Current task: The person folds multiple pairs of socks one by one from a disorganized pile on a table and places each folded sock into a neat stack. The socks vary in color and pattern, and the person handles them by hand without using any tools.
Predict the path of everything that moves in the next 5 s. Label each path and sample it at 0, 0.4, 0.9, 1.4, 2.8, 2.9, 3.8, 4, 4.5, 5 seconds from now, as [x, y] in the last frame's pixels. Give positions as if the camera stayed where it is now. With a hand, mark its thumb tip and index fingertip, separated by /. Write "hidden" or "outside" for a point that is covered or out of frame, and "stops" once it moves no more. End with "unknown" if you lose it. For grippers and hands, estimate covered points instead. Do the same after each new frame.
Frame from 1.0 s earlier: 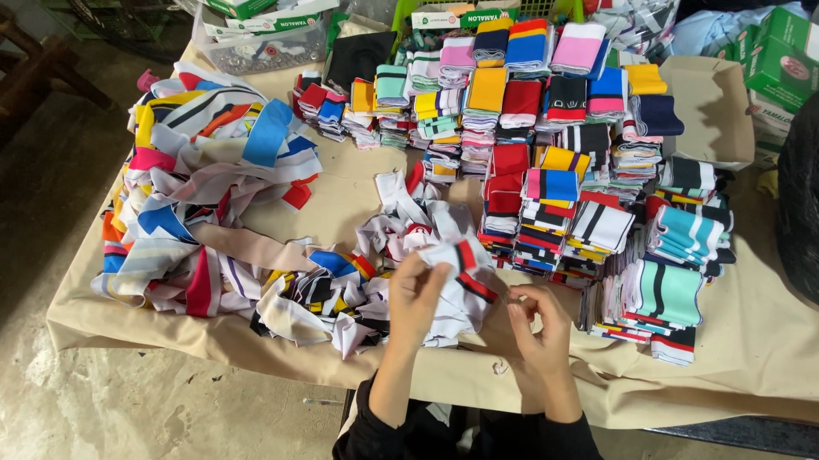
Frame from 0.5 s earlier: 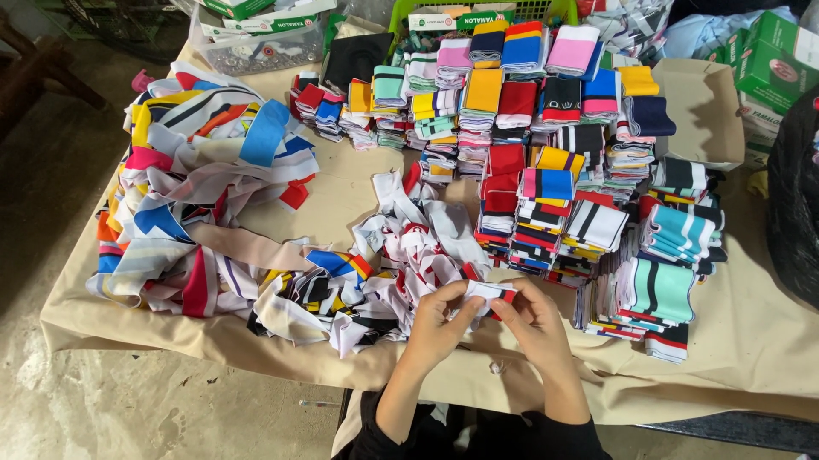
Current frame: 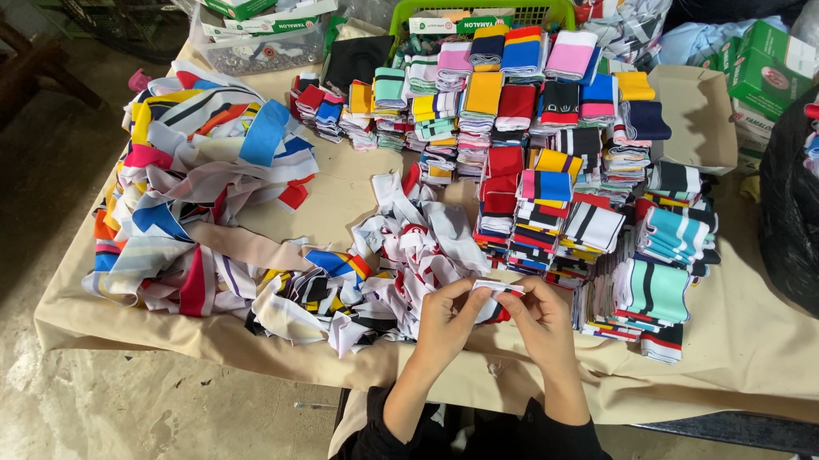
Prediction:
white sock with black and red stripes: [494, 294] [490, 299] [491, 300] [489, 311] [481, 301] [479, 300] [488, 314] [488, 311] [486, 314] [479, 302]
left hand: [487, 289]/[492, 291] [481, 285]/[485, 285] [490, 299]/[490, 273] [477, 289]/[486, 293] [481, 289]/[481, 282] [481, 287]/[480, 278] [483, 309]/[494, 293] [481, 303]/[492, 293] [478, 298]/[491, 298] [471, 295]/[479, 290]
right hand: [500, 294]/[505, 299] [496, 305]/[503, 304] [501, 298]/[497, 295] [506, 297]/[496, 303] [507, 297]/[492, 277] [492, 309]/[488, 287] [509, 300]/[505, 306] [510, 298]/[505, 307] [506, 297]/[492, 301] [488, 310]/[481, 294]

